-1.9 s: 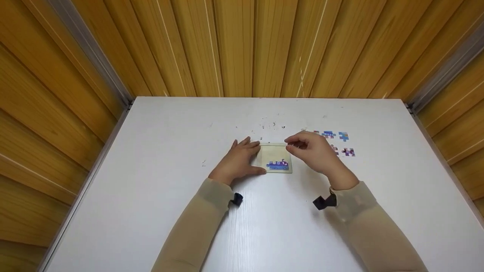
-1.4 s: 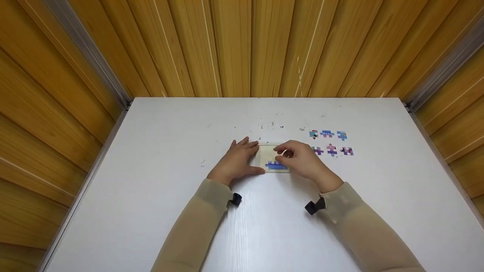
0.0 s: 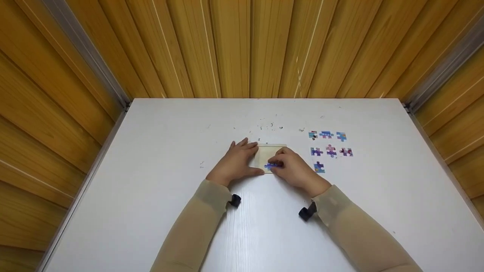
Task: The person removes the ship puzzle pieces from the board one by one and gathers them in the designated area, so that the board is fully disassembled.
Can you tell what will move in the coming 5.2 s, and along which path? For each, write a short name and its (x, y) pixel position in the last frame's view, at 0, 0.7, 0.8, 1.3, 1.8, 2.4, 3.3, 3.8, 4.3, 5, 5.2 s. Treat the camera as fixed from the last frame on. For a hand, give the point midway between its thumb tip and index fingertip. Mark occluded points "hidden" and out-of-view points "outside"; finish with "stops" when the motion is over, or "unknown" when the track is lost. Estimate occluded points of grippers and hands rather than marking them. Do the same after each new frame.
blue and purple edge puzzle piece: (272, 165) (272, 165) (272, 165) (272, 165) (273, 165) (275, 165) (315, 159) (322, 161) (333, 163) (335, 166) (335, 167)
right hand: (273, 168) (274, 168) (274, 168) (274, 169) (274, 169) (276, 169) (316, 162) (323, 164) (334, 166) (338, 171) (338, 170)

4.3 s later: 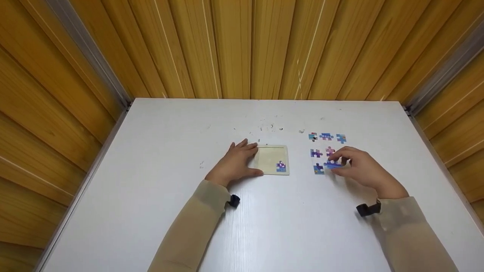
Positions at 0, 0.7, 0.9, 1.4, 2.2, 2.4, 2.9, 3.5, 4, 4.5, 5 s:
right hand: (334, 168) (337, 173) (337, 172) (337, 172) (311, 163) (303, 158) (292, 154) (286, 162) (282, 167) (281, 170) (281, 171)

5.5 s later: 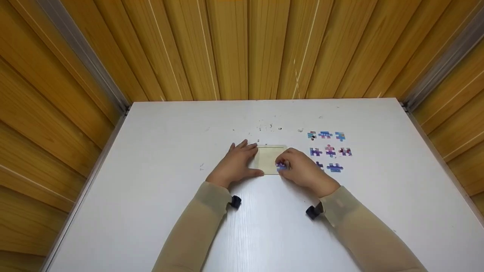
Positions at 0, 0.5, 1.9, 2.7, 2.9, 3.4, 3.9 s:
blue and pink corner puzzle piece: (281, 166) (282, 166) (299, 159) (341, 159) (352, 158) (353, 158) (354, 163)
right hand: (282, 170) (281, 170) (297, 161) (338, 162) (348, 160) (351, 160) (354, 165)

